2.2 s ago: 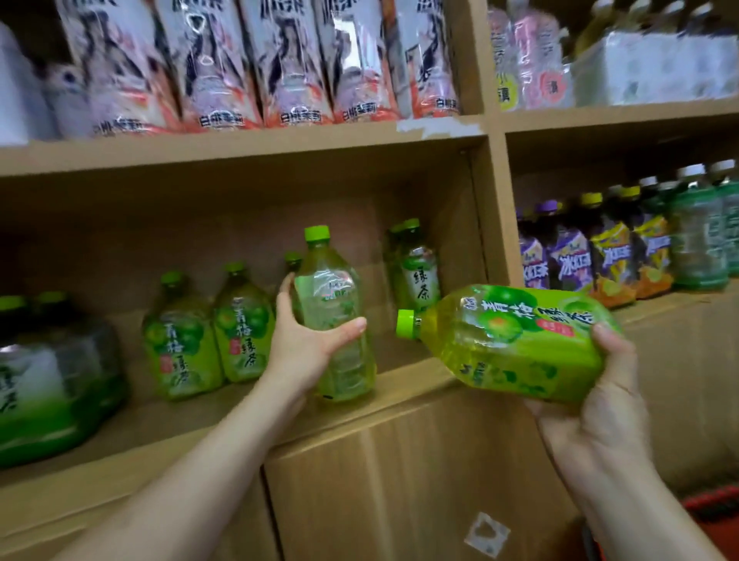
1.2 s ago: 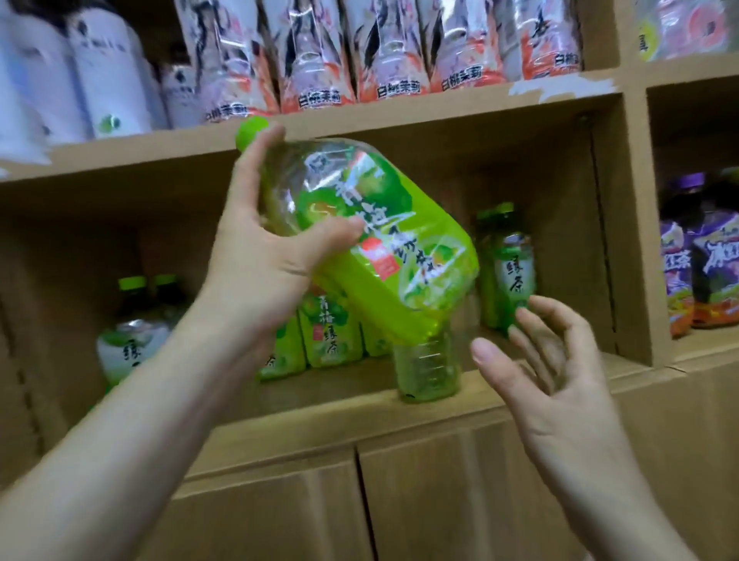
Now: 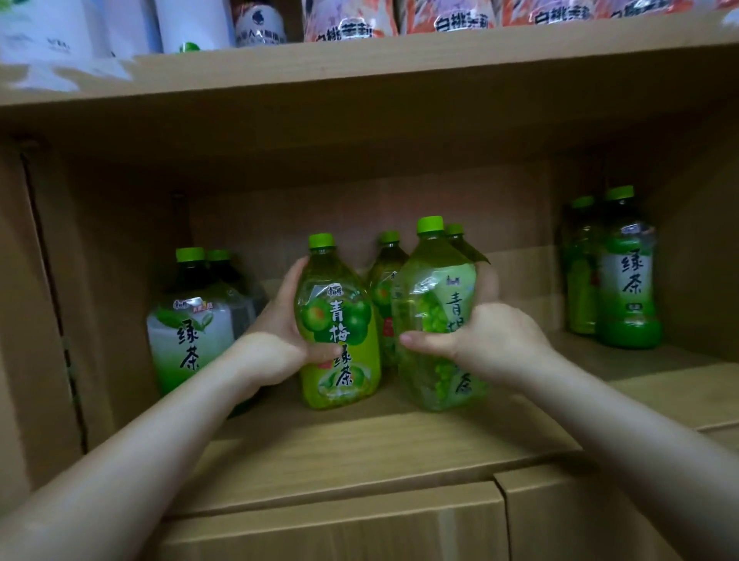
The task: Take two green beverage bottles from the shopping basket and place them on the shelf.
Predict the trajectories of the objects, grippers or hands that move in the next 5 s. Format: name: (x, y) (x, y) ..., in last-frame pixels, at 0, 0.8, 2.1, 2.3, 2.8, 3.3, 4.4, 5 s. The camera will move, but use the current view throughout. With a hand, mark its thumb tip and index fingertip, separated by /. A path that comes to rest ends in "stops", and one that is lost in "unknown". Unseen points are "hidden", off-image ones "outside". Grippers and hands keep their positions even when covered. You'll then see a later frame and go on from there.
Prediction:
pale green grape tea bottle: (439, 324) (411, 318) hidden hidden hidden hidden hidden (407, 311)
left hand: (342, 352)/(314, 256) (359, 349)/(302, 261) outside outside outside unknown
right hand: (394, 335)/(465, 304) (418, 352)/(455, 262) outside outside outside unknown

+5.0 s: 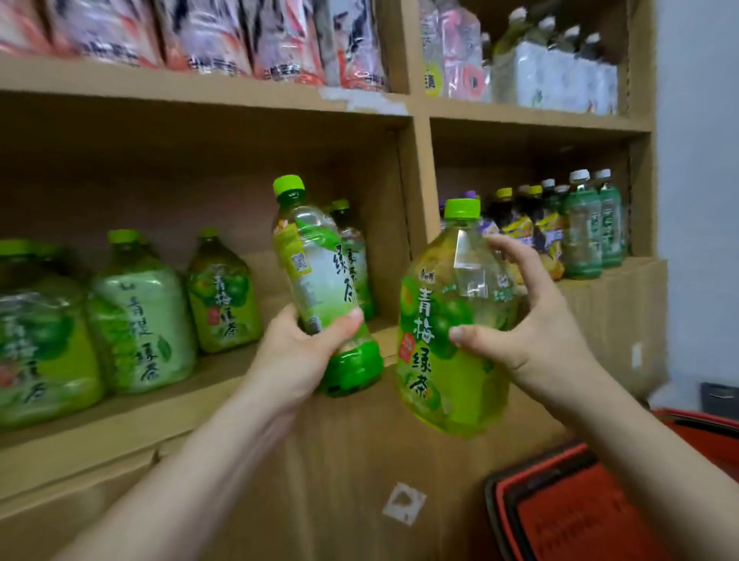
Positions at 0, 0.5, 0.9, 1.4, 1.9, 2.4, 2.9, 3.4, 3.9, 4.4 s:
wide green plum tea bottle: (456, 330) (354, 297) (346, 295) (217, 317) (218, 307) (225, 303) (226, 294) stops
slim green tea bottle: (323, 289) (291, 281) (281, 268) (281, 268) (281, 268) (281, 268) (314, 271) (316, 266) (309, 268) (307, 266)
left hand: (373, 319)/(357, 313) (325, 316)/(302, 305) (292, 304)/(279, 287) (228, 337)/(169, 254) (238, 337)/(237, 259) (245, 326)/(243, 259) (327, 296)/(298, 282) (322, 289)/(303, 284) (315, 295)/(293, 264) (319, 297)/(310, 262)
right hand: (452, 347)/(482, 249) (351, 300)/(363, 225) (353, 297)/(372, 238) (236, 314)/(265, 269) (245, 320)/(257, 259) (315, 270)/(332, 243) (325, 319)/(336, 295) (348, 291)/(357, 255) (343, 293)/(353, 256) (341, 296)/(354, 255)

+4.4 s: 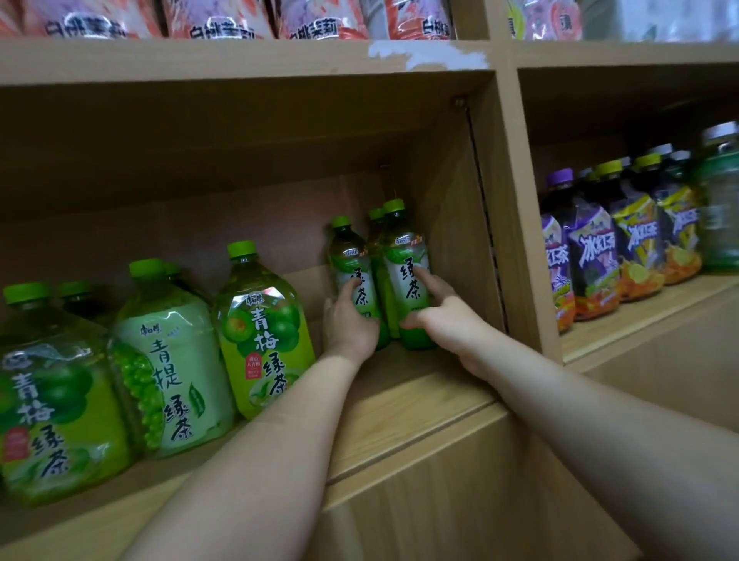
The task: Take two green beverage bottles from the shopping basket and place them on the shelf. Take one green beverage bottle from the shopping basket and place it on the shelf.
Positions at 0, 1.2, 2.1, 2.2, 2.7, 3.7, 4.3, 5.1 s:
wide green plum tea bottle: hidden outside outside outside outside (325, 353) (82, 426) outside
left hand: (372, 318)/(358, 277) outside outside outside outside (330, 410)/(322, 334) (136, 434)/(81, 293) (3, 459)/outside
right hand: (401, 319)/(413, 265) outside outside outside outside (285, 351)/(384, 239) (138, 403)/(211, 322) (11, 458)/(86, 394)

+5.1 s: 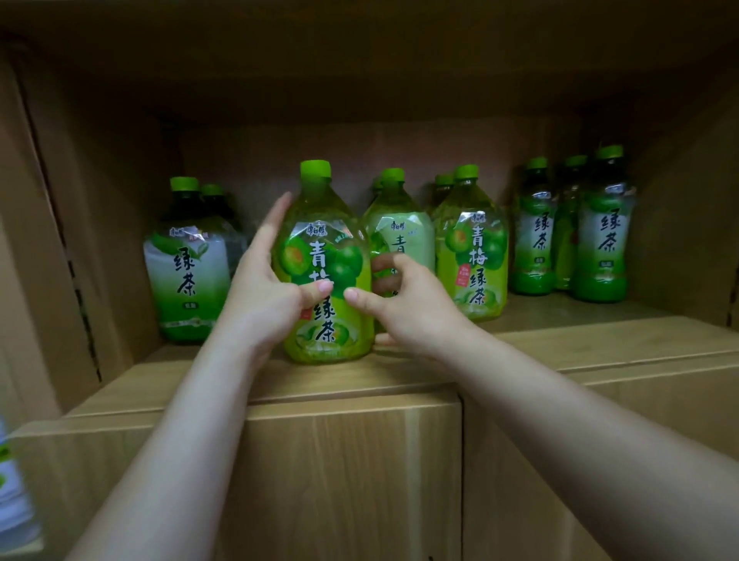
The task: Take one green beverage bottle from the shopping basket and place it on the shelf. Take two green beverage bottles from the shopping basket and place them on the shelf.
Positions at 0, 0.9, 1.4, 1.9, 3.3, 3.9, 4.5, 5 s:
wide green plum tea bottle: (323, 273) hidden hidden hidden hidden (568, 297) stops
slim green tea bottle: outside outside outside hidden outside (616, 241) (607, 231) (607, 231)
slim green tea bottle: hidden hidden hidden hidden outside (718, 237) (694, 244) (694, 244)
left hand: (332, 289)/(296, 189) outside outside outside outside (653, 294)/(578, 269) outside outside
right hand: (338, 290)/(363, 263) outside outside unknown

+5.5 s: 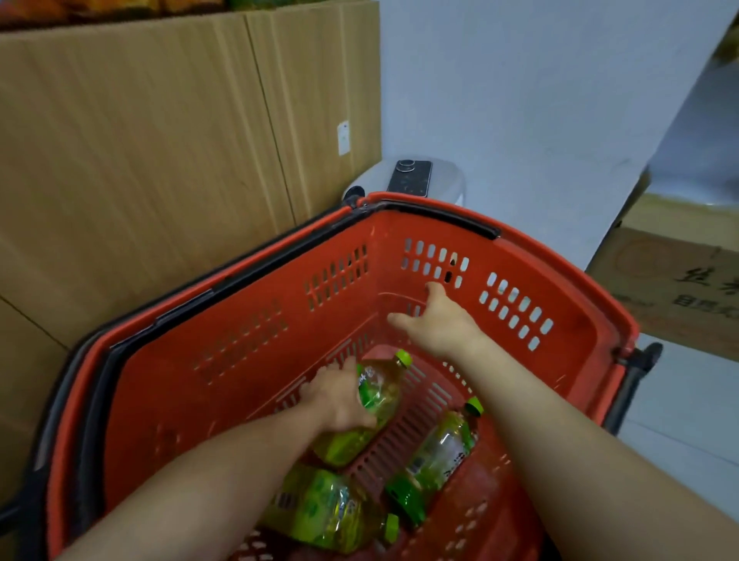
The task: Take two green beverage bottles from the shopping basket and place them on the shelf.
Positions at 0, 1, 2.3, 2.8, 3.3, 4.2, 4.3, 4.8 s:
wide green plum tea bottle: (360, 407) (427, 351) (66, 86) hidden hidden hidden hidden hidden
wide green plum tea bottle: (321, 509) (332, 507) outside hidden hidden hidden hidden hidden
left hand: (375, 428)/(350, 364) (332, 536)/(342, 475) unknown
right hand: (387, 314)/(421, 290) (391, 320)/(433, 274) unknown

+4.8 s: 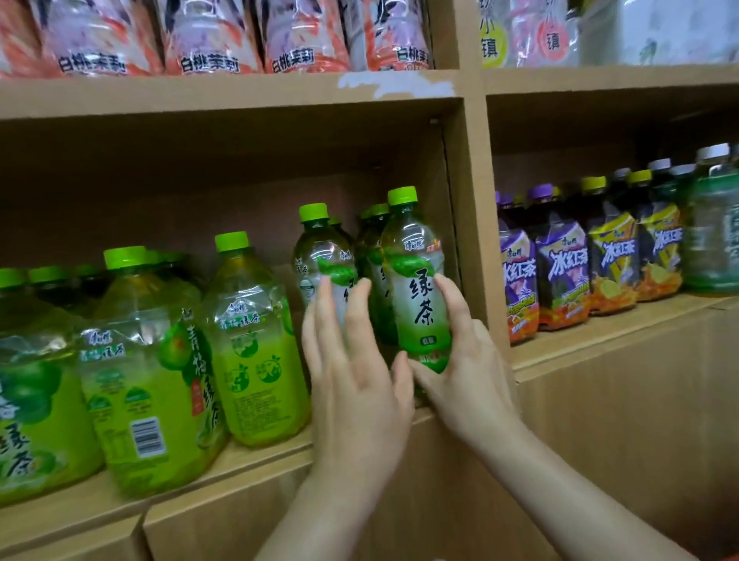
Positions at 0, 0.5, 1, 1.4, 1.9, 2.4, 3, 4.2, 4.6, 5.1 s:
wide green plum tea bottle: (35, 399) (35, 399) (35, 399) (35, 399) (35, 399) (35, 399) (35, 399) (4, 368) (5, 389) outside
slim green tea bottle: (326, 283) (354, 285) (349, 282) (350, 273) (349, 282) stops
slim green tea bottle: (417, 289) (408, 278) (405, 278) (402, 275) (407, 271) (408, 278) stops
wide green plum tea bottle: (254, 347) (254, 347) (254, 347) (254, 347) (254, 347) (254, 347) (275, 338) (235, 334) (235, 338) (241, 338)
wide green plum tea bottle: (150, 382) (150, 382) (150, 382) (150, 382) (150, 382) (150, 382) (153, 365) (139, 360) stops
left hand: (403, 353)/(363, 284) (375, 325)/(314, 271) (359, 313)/(341, 293) (371, 291)/(355, 275) (398, 325)/(391, 284) (200, 388)/(82, 317) (147, 383)/(75, 315) (132, 407)/(44, 333) (61, 426)/outside (100, 412)/(66, 335)
right hand: (400, 359)/(437, 270) (396, 334)/(436, 256) (428, 325)/(412, 274) (410, 332)/(400, 286) (414, 326)/(412, 285) (243, 370)/(306, 278) (234, 370)/(320, 288) (190, 373)/(271, 270) (193, 388)/(264, 273) (222, 386)/(280, 277)

